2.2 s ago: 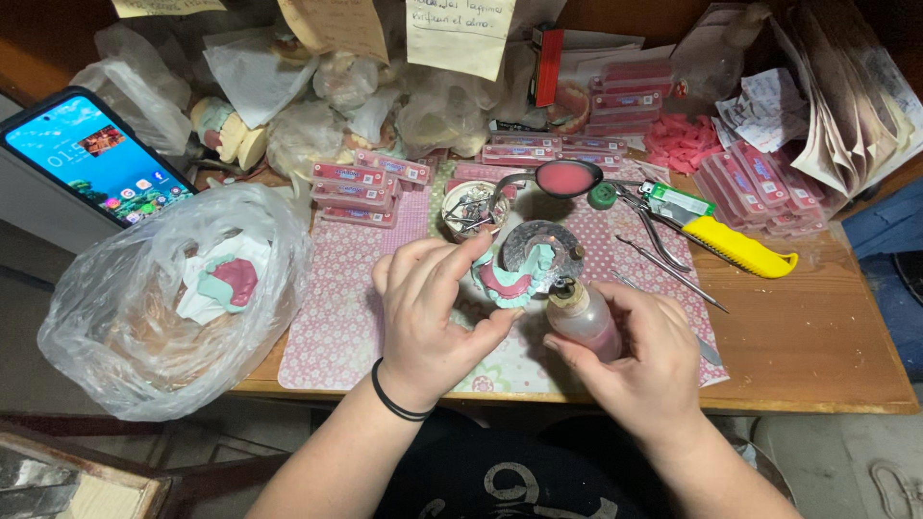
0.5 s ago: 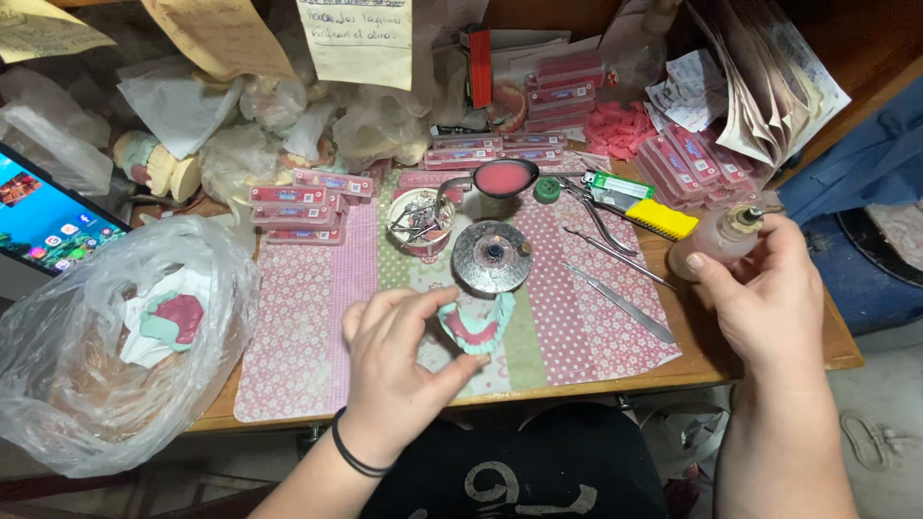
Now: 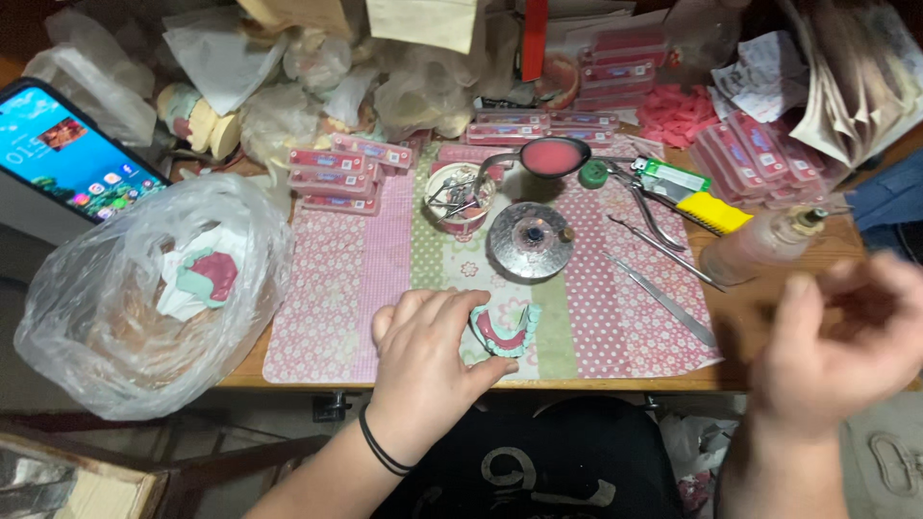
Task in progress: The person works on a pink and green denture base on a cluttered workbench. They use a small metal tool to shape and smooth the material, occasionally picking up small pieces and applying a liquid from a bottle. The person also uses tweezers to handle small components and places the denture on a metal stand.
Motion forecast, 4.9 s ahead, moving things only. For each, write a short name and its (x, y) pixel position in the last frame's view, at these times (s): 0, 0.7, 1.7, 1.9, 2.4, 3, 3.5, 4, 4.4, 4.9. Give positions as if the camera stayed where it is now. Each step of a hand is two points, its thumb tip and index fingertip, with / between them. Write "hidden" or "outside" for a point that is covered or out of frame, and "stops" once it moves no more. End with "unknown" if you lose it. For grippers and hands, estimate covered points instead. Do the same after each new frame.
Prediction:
left hand: (512, 369)/(485, 304) (494, 331)/(499, 331) (524, 359)/(517, 337) (521, 349)/(508, 344) (510, 371)/(499, 326) (492, 345)/(494, 327) (495, 341)/(495, 331) (490, 332)/(493, 341) (495, 351)/(504, 323) (499, 348)/(493, 335)
right hand: (805, 278)/(876, 265) (516, 355)/(499, 330) (530, 357)/(527, 313) (522, 353)/(519, 326) (521, 349)/(509, 323) (514, 351)/(502, 333) (521, 351)/(500, 327) (525, 339)/(523, 331) (523, 352)/(519, 312) (514, 350)/(516, 332)

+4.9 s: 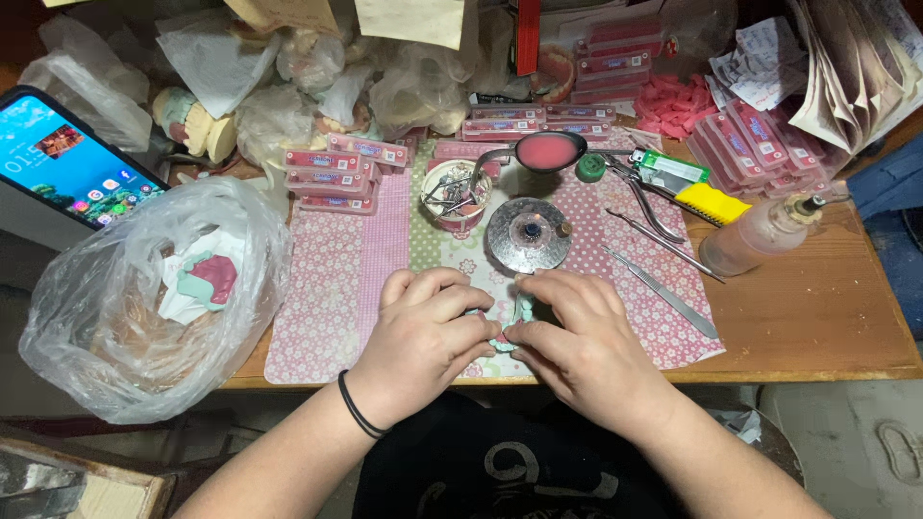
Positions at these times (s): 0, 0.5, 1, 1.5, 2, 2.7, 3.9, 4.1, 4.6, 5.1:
green dental cast with pink wax base: (509, 330) (504, 321) (471, 281) (460, 283) stops
left hand: (498, 346)/(492, 334) (496, 347)/(491, 328) (491, 316)/(476, 296) (410, 194)/(411, 187) (413, 185)/(448, 189) (406, 175)/(447, 174) (441, 182)/(455, 179) (438, 185)/(458, 179) (438, 179)/(444, 172) (453, 180)/(441, 166)
right hand: (513, 348)/(514, 330) (524, 342)/(526, 303) (545, 329)/(545, 309) (560, 331)/(557, 315) (562, 321)/(559, 308) (564, 326)/(558, 315) stops

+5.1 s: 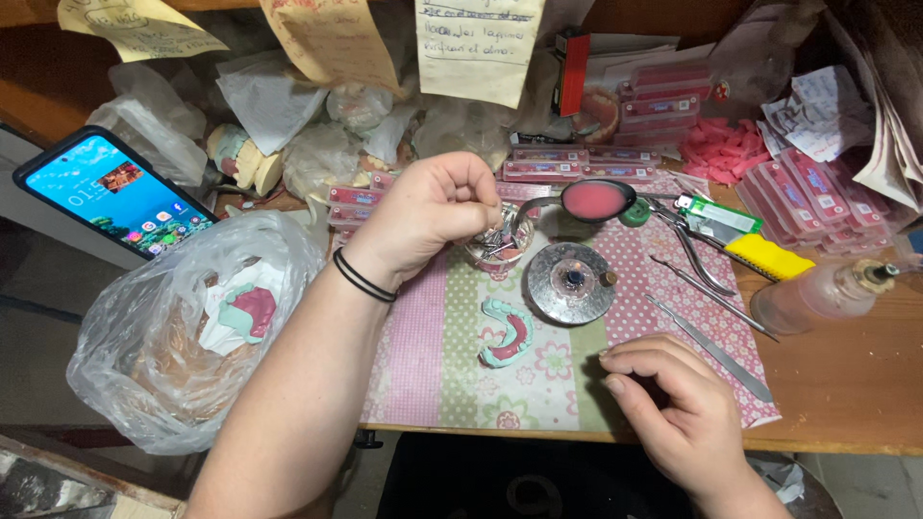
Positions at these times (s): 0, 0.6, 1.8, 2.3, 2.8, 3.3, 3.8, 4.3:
small thin piece of wire: (493, 209) (609, 366) (580, 389) (584, 388) (594, 383) (598, 363) stops
left hand: (501, 222)/(490, 209) (602, 370)/(574, 334) (554, 392)/(557, 388) (572, 384)/(568, 383) (581, 382)/(576, 382) (542, 383)/(504, 332) (517, 367)/(487, 310) (500, 362)/(477, 335)
right hand: (610, 379)/(605, 369) (620, 383)/(628, 345) (593, 393)/(582, 375) (598, 385)/(600, 385) (612, 381)/(607, 381) (619, 373)/(612, 364) (668, 357)/(659, 332) (656, 360)/(647, 342)

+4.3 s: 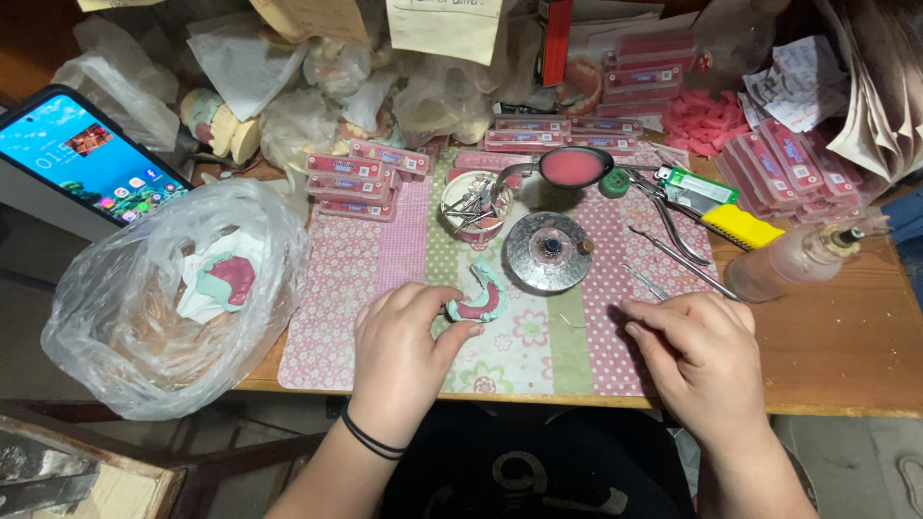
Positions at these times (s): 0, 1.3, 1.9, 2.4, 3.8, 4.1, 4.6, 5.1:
green dental cast with pink wax base: (479, 301) (505, 299) (517, 300) (519, 303) (512, 324) (504, 322) stops
translucent plastic torch bottle with nozzle: (785, 261) (790, 267) (593, 338) (585, 347) (794, 280) (816, 287) (790, 273) (780, 266)
left hand: (480, 328)/(458, 302) (473, 315)/(475, 279) (496, 320)/(494, 276) (499, 323)/(497, 279) (481, 332)/(482, 305) (479, 333)/(473, 295) (491, 243)/(485, 137) (490, 246)/(497, 141)
right hand: (632, 326)/(624, 307) (750, 279)/(844, 256) (565, 367)/(608, 302) (552, 370)/(594, 311) (766, 296)/(824, 259) (798, 300)/(855, 257) (777, 293)/(836, 231) (600, 339)/(595, 323)

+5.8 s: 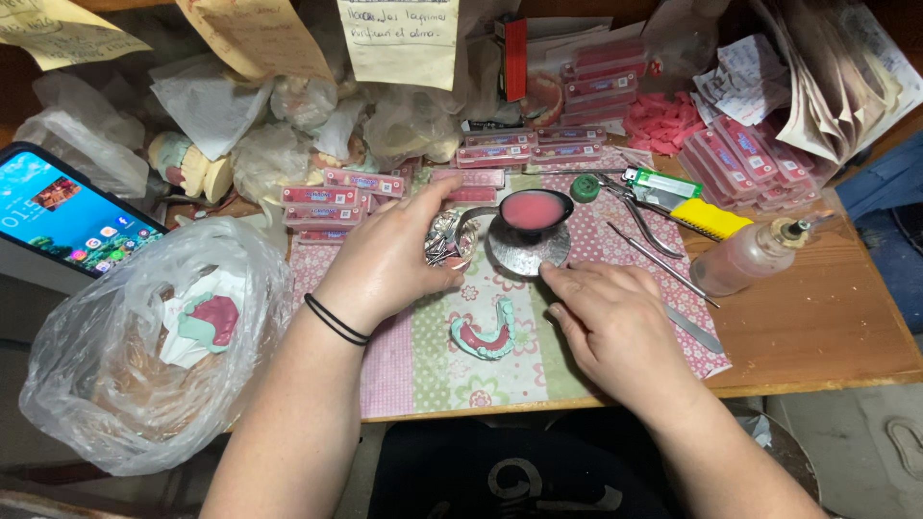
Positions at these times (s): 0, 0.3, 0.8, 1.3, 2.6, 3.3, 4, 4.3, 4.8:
green dental cast with pink wax base: (485, 334) (485, 334) (485, 334) (485, 334) (485, 334) (479, 355) stops
small thin piece of wire: (555, 329) (555, 329) (555, 329) (577, 344) (515, 342) (494, 345) (494, 344) (496, 345) (505, 334)
left hand: (461, 281)/(457, 179) (459, 278)/(457, 178) (462, 287)/(452, 176) (566, 359)/(567, 339) (502, 364)/(507, 365) (493, 379)/(480, 316) (497, 374)/(482, 351) stops
right hand: (555, 307)/(543, 277) (599, 290)/(584, 276) (573, 353)/(567, 331) (587, 367)/(578, 343) (530, 354)/(529, 355) (501, 345)/(504, 341) (501, 343)/(503, 342) (501, 346)/(501, 343) (512, 333)/(506, 329)

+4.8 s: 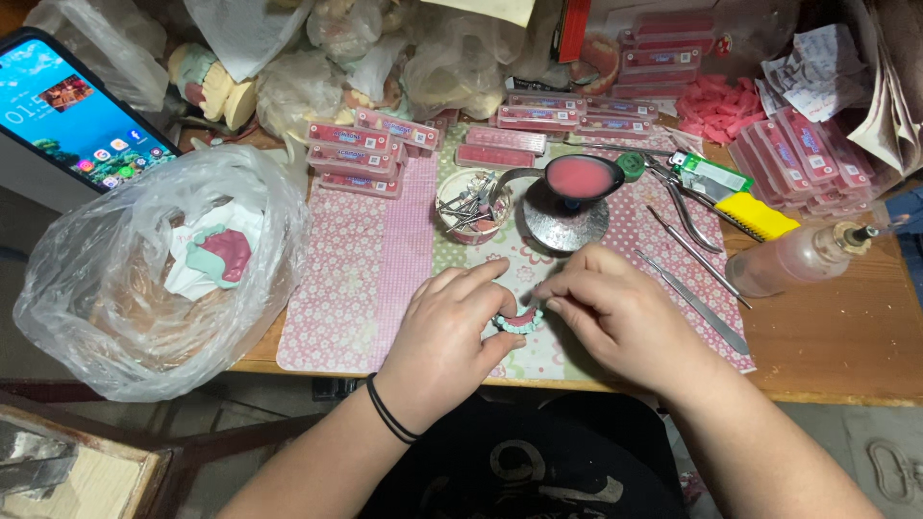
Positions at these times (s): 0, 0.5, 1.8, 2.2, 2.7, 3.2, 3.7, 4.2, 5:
green dental cast with pink wax base: (518, 317) (513, 323) (557, 314) (557, 314) (557, 314) (557, 314) (530, 316) (548, 288) (542, 291)
translucent plastic torch bottle with nozzle: (790, 258) (790, 258) (790, 258) (790, 258) (790, 258) (790, 258) (790, 258) (772, 284) (607, 324)
small thin piece of wire: (531, 303) (516, 310) (560, 333) (563, 342) (554, 334) (592, 304) hidden hidden hidden
left hand: (517, 338)/(508, 317) (514, 339)/(506, 318) (562, 325)/(557, 343) (561, 333)/(552, 349) (546, 330)/(536, 342) (533, 312)/(523, 278) (538, 352)/(490, 279) (548, 310)/(503, 221) (552, 311)/(511, 227)
right hand: (543, 300)/(537, 295) (534, 321)/(532, 312) (580, 347)/(573, 343) (584, 349)/(574, 353) (583, 343)/(564, 341) (606, 307)/(605, 302) (678, 313)/(668, 301) (731, 295)/(815, 262) (570, 342)/(628, 299)

